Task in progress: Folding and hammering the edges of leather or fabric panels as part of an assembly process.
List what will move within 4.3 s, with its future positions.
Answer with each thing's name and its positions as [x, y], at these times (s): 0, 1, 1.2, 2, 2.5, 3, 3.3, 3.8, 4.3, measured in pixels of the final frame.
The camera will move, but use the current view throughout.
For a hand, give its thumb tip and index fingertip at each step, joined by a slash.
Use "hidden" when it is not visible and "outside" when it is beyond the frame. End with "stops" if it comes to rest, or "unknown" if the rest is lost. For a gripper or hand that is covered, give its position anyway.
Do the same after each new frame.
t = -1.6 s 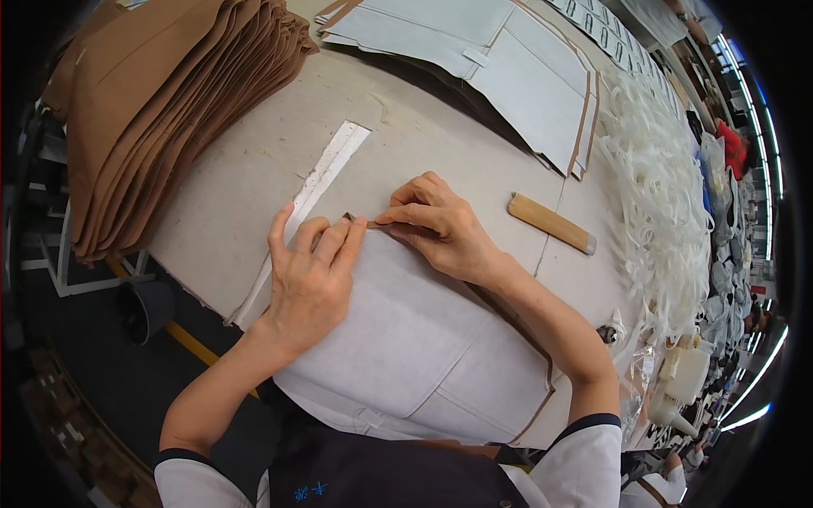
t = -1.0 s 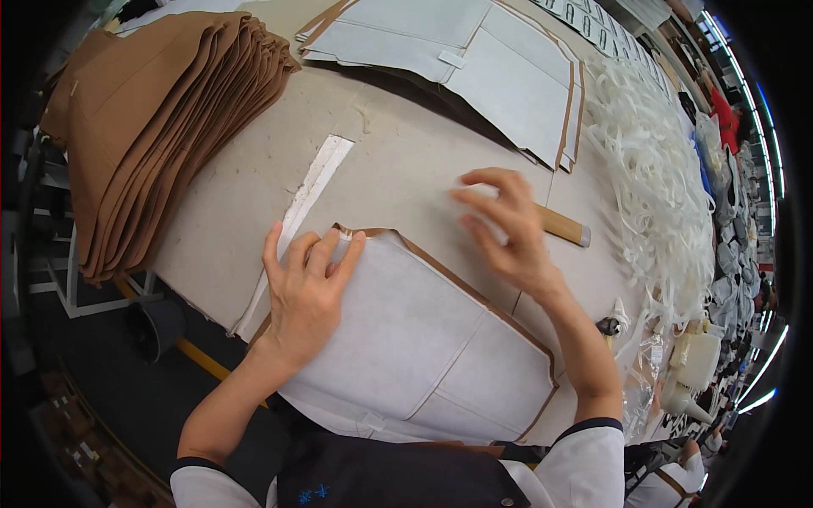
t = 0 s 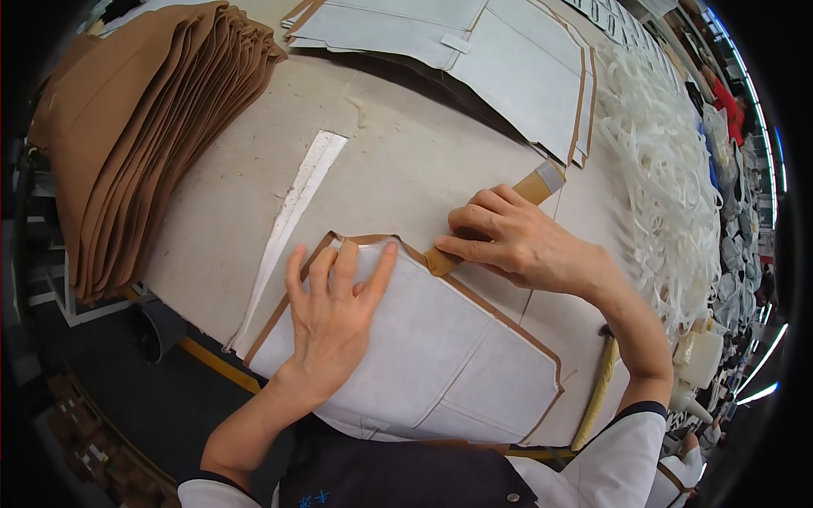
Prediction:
brown leather panel with white lining: [409, 349] [415, 345] [414, 344] [428, 367] [439, 383] [441, 385] [443, 384] [440, 380] [429, 377]
flat wooden folding tool with metal tip: [495, 217] [418, 156] [404, 155] [521, 196] stops
hammer with yellow handle: [600, 384] [600, 384] [600, 384] [609, 358] [607, 406] [570, 415] [577, 401] [577, 409] [549, 388]
left hand: [354, 286]/[388, 248] [352, 294]/[375, 255] [355, 289]/[364, 257] [368, 276]/[381, 247] [499, 364]/[531, 354] [509, 365]/[542, 350] [510, 365]/[541, 350] [506, 367]/[534, 350] [448, 349]/[470, 325]
right hand: [476, 257]/[445, 245] [416, 221]/[397, 219] [404, 222]/[384, 220] [597, 355]/[617, 340] [587, 396]/[621, 382] [549, 396]/[585, 372] [546, 392]/[583, 367] [547, 398]/[584, 372] [522, 369]/[557, 333]

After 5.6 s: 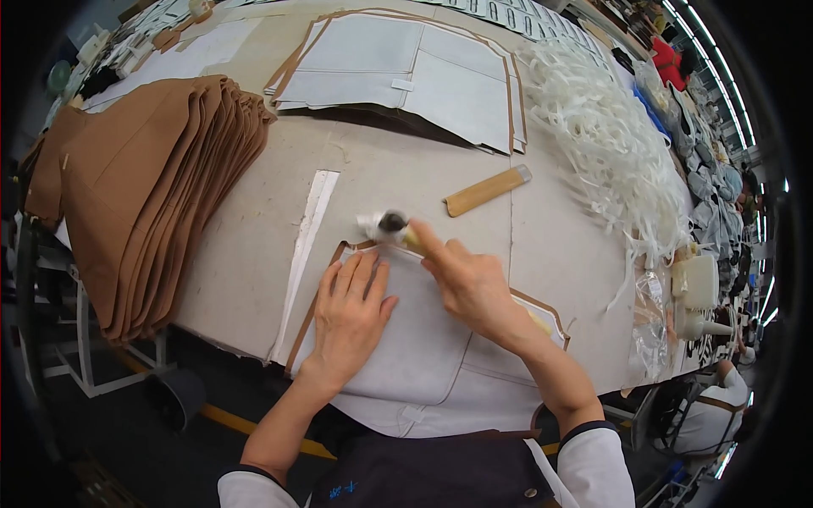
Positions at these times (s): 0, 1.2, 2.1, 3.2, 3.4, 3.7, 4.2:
brown leather panel with white lining: [426, 345] [425, 345] hidden [115, 159] stops
brown leather panel with white lining: [406, 70] [406, 70] [406, 70] [407, 28] [475, 86] [450, 313] [433, 315]
hammer with yellow handle: [455, 269] [604, 354] hidden [603, 335] stops
left hand: [387, 300]/[382, 264] [393, 264]/[395, 247] unknown
right hand: [426, 264]/[416, 214] [591, 329]/[605, 308] unknown

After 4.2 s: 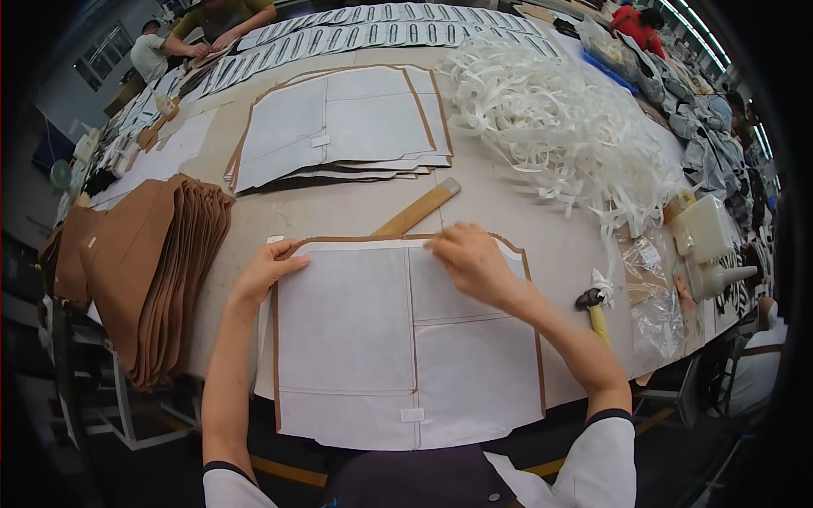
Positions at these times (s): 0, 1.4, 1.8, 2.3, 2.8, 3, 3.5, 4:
left hand: [309, 261]/[312, 248] [398, 257]/[400, 251] [394, 261]/[404, 255] [385, 269]/[403, 257] [398, 279]/[414, 254] [399, 278]/[417, 249] [401, 285]/[418, 258] [455, 276]/[474, 252]
right hand: [443, 265]/[429, 255] [423, 255]/[421, 250] [424, 260]/[418, 256] [431, 269]/[417, 259] [431, 271]/[419, 257] [441, 268]/[425, 255] [474, 273]/[466, 257] [506, 266]/[502, 257]

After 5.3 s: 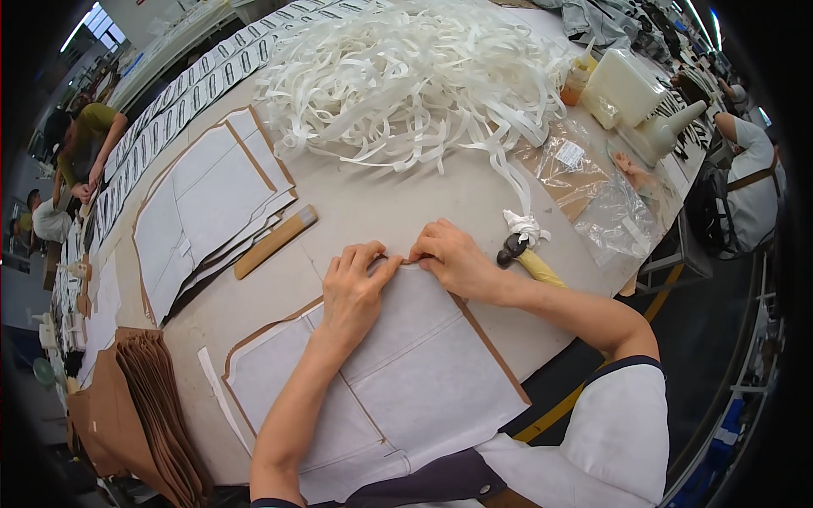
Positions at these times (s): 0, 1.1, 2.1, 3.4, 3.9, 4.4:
flat wooden folding tool with metal tip: [274, 241] [274, 241] [269, 246] [430, 216] [418, 206] [398, 198]
left hand: [378, 275]/[399, 257] [385, 284]/[407, 261] [398, 312]/[405, 282] [403, 311]/[394, 274] stops
right hand: [422, 265]/[412, 259] [424, 262]/[421, 263] [293, 262]/[276, 241] [436, 244]/[403, 251] [433, 236]/[402, 251] [418, 234]/[396, 252]

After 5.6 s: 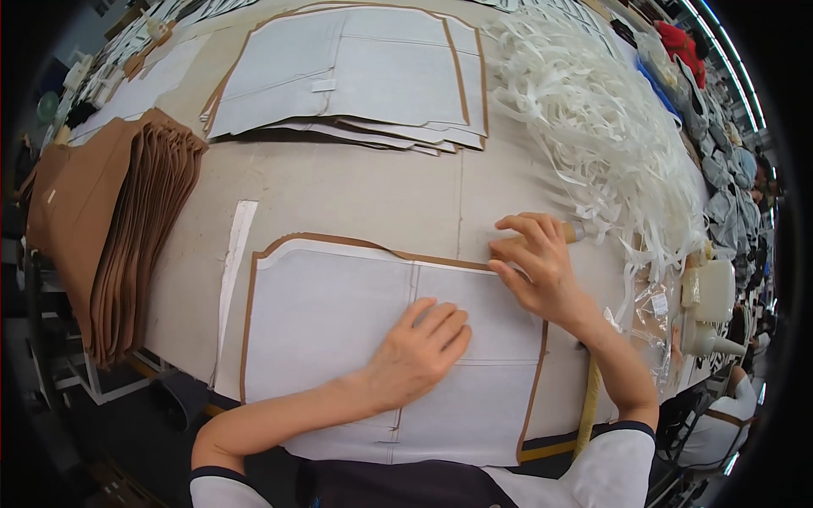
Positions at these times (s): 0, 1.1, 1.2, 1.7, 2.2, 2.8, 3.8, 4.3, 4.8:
brown leather panel with white lining: [396, 349] [392, 347] [394, 352] [369, 362] [359, 365] [365, 360] [381, 357] [390, 361] [387, 353]
flat wooden folding tool with metal tip: [533, 241] [533, 241] [533, 241] [533, 241] [533, 241] [533, 241] [542, 254] [420, 229] [374, 198]
left hand: [443, 347]/[462, 322] [301, 255]/[317, 242] [301, 258]/[318, 245] [292, 308]/[296, 285] [298, 305]/[288, 281] [285, 299]/[287, 290] [307, 300]/[313, 271] [306, 299]/[319, 260] [313, 301]/[323, 264]
right hand: [494, 266]/[490, 246] [427, 286]/[408, 255] [438, 290]/[418, 259] [339, 263]/[341, 252] [310, 265]/[300, 262] [318, 269]/[300, 265] [540, 275]/[531, 243] [414, 253]/[387, 241] [382, 227]/[345, 235]

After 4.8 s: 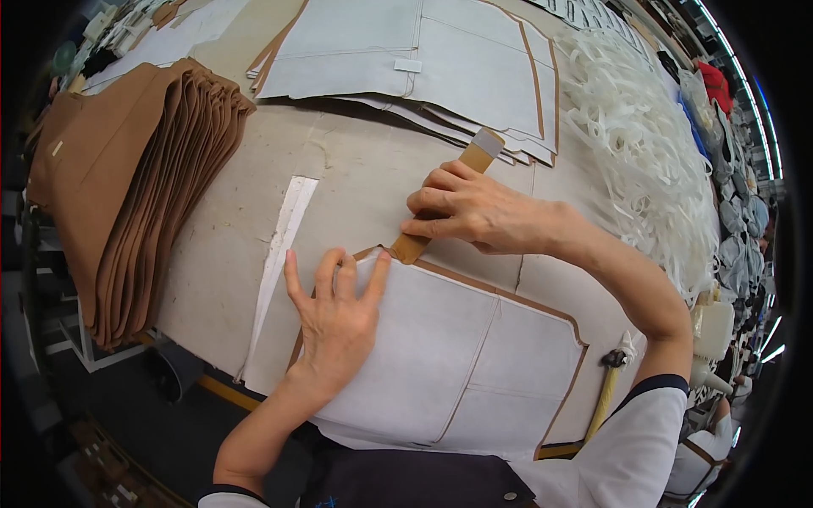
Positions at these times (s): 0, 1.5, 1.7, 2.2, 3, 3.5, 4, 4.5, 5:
brown leather panel with white lining: [438, 356] [451, 361] [443, 368] [464, 377] [466, 375] [461, 376] [455, 373] [449, 372] [443, 370]
flat wooden folding tool with metal tip: [447, 197] [485, 197] [516, 215] stops
hammer with yellow handle: [605, 396] [605, 396] [605, 396] [621, 382] [599, 379] [594, 372] [593, 377] [558, 344] [542, 346]
left hand: [362, 295]/[381, 258] [364, 290]/[358, 251] [358, 283]/[355, 250] [492, 332]/[515, 312] [528, 342]/[550, 321] [523, 347]/[546, 325] [458, 327]/[478, 297] [456, 330]/[472, 299] [388, 307]/[384, 270]
right hand: [448, 228]/[411, 231] [460, 218]/[444, 191] [582, 277]/[593, 253] [603, 373]/[623, 359] [570, 347]/[596, 319] [563, 343]/[589, 313] [561, 349]/[586, 319] [512, 318]/[531, 276] [500, 321]/[511, 279]

